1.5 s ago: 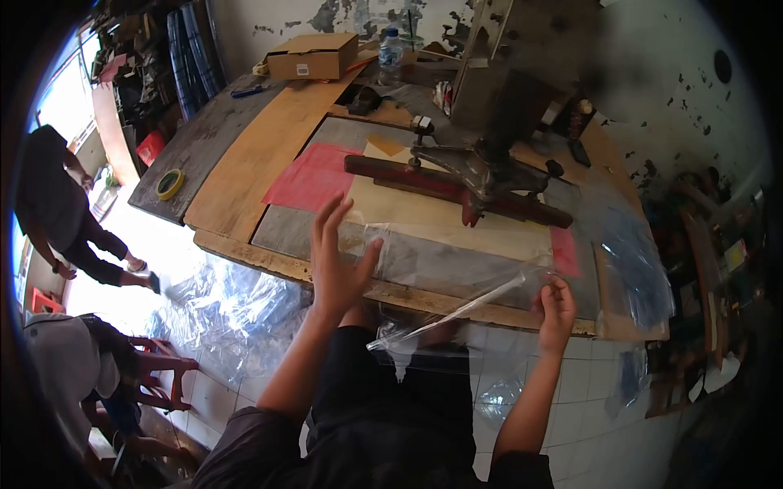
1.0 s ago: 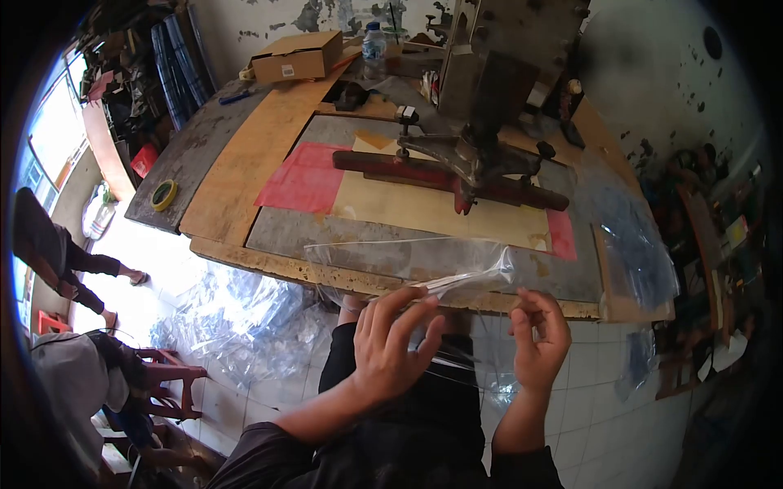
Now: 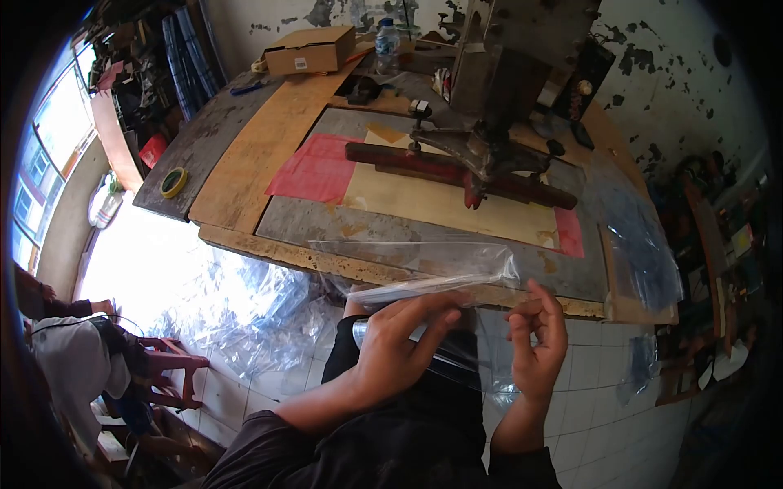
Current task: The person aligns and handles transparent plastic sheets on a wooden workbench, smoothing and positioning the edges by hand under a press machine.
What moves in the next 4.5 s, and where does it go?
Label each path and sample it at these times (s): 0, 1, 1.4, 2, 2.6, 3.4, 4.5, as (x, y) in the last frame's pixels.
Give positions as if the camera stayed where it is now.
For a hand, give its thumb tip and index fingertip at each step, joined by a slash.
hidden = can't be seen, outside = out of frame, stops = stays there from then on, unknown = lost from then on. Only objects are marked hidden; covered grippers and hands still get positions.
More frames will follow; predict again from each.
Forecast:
clear plastic sheet: (434, 306) (432, 327) (438, 331) (442, 329) (455, 329) (480, 297) (471, 298)
left hand: (454, 319)/(459, 294) (471, 338)/(486, 322) (468, 328)/(487, 308) (479, 328)/(488, 316) (460, 325)/(461, 302) (417, 253)/(428, 238) (407, 238)/(414, 224)
right hand: (510, 315)/(528, 286) (480, 338)/(498, 303) (484, 333)/(494, 311) (489, 332)/(501, 309) (512, 317)/(522, 304) (573, 260)/(569, 256) (553, 257)/(547, 259)

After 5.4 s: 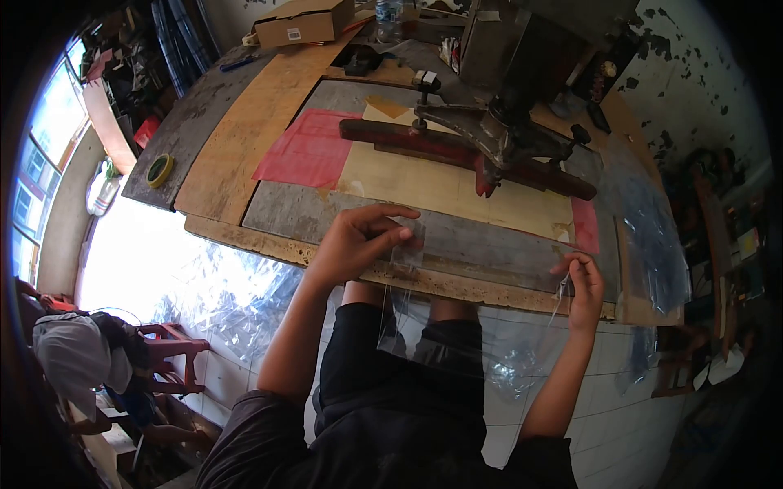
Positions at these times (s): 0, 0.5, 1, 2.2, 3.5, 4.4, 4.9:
right hand: (574, 261)/(565, 259) (572, 272)/(572, 248) (527, 295)/(524, 260) (572, 279)/(576, 278) (569, 271)/(579, 270) (572, 269)/(574, 259) (570, 267)/(571, 264)

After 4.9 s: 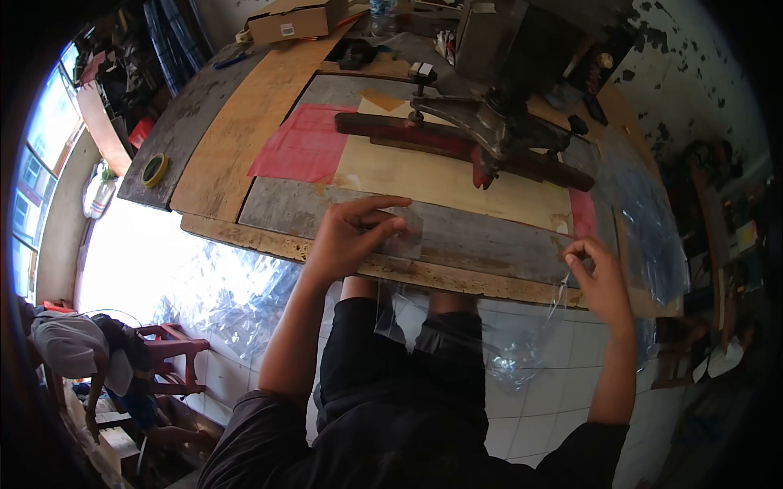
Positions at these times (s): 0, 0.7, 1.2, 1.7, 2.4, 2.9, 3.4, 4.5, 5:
clear plastic sheet: (472, 287) (479, 292) (472, 286) (473, 287) (476, 289) (481, 303) (489, 284) (467, 247) (468, 239)
left hand: (401, 222)/(403, 203) (399, 223)/(397, 217) (395, 218)/(391, 211) (398, 219)/(394, 214) (392, 266)/(386, 270) (372, 260)/(366, 261) (395, 206)/(400, 209) (402, 160)/(400, 158) (404, 160)/(402, 157)
right hand: (569, 259)/(570, 256) (573, 269)/(574, 268) (564, 278)/(570, 273) (569, 269)/(571, 270) (561, 298)/(558, 294) (587, 297)/(582, 294) (603, 244)/(593, 247) (541, 190)/(545, 189) (538, 192)/(539, 189)

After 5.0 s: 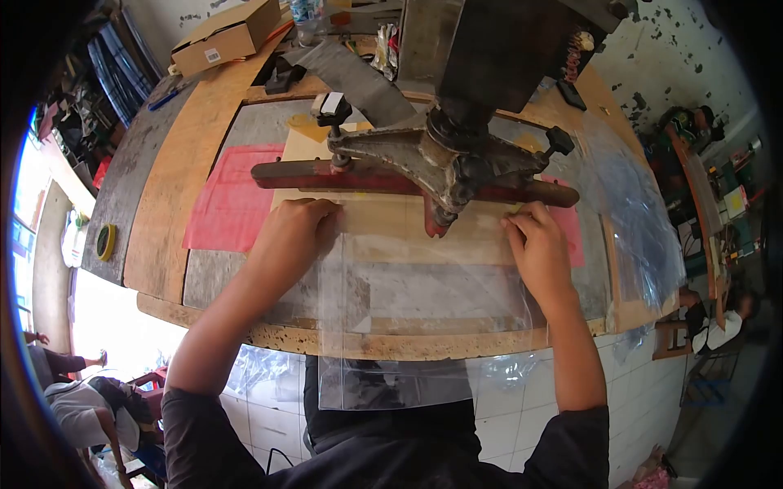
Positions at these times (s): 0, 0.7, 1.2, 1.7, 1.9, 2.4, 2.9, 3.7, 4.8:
clear plastic sheet: (426, 300) (435, 295) (439, 288) (438, 289) (440, 287) (435, 289) stops
left hand: (336, 215)/(335, 209) (344, 230)/(344, 207) (348, 222)/(345, 201) (347, 222)/(345, 202) (346, 222)/(347, 200) (348, 221)/(344, 203) (348, 223)/(347, 201) (345, 232)/(344, 209) (336, 239)/(352, 200)

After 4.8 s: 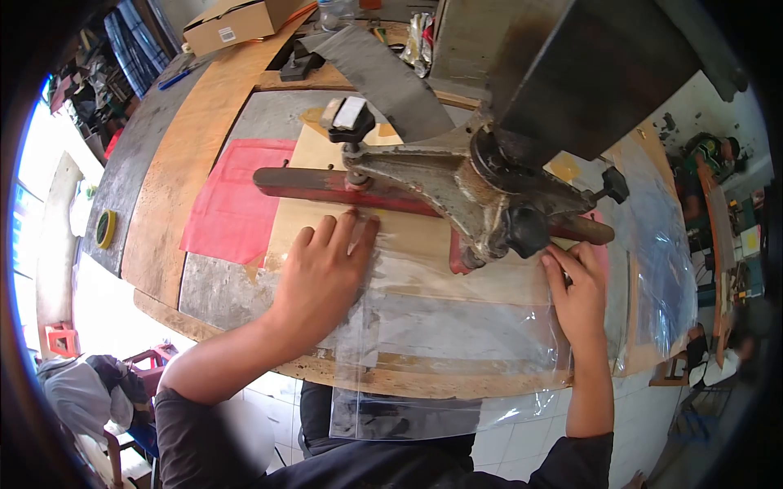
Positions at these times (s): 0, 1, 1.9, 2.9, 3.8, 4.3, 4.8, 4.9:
clear plastic sheet: (450, 330) (455, 333) (456, 333) (464, 348) (463, 321) stops
left hand: (346, 262)/(368, 219) (343, 258)/(371, 218) (343, 259)/(370, 217) (331, 353)/(328, 327) (331, 368)/(316, 346) stops
right hand: (547, 262)/(550, 243) (547, 262)/(551, 245) (547, 262)/(552, 244) (582, 338)/(581, 320) (601, 342)/(595, 325) stops

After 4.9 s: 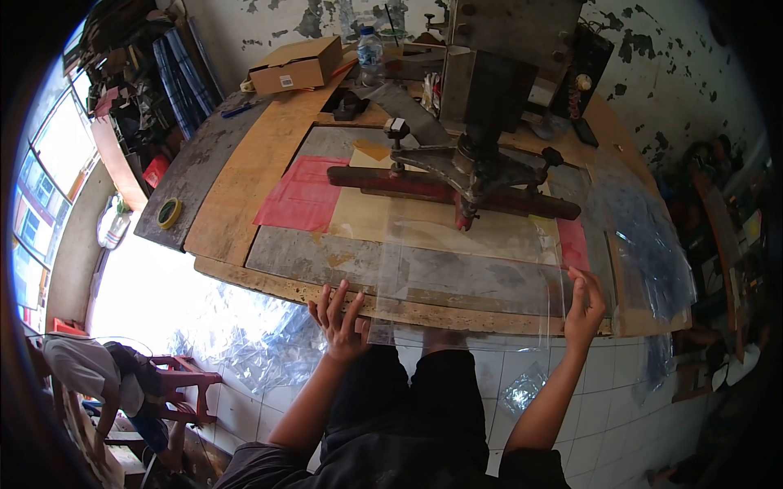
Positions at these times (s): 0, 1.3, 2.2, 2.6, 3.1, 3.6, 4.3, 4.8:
clear plastic sheet: (470, 271) (468, 274) (470, 272) (468, 269) (471, 304) (447, 299) (452, 302) (444, 325)
right hand: (579, 278)/(573, 271) (582, 277)/(573, 271) (568, 256)/(564, 246) (543, 237)/(544, 235) (566, 274)/(561, 269) (551, 272)/(552, 252) (545, 299)/(563, 263) (553, 329)/(575, 298)

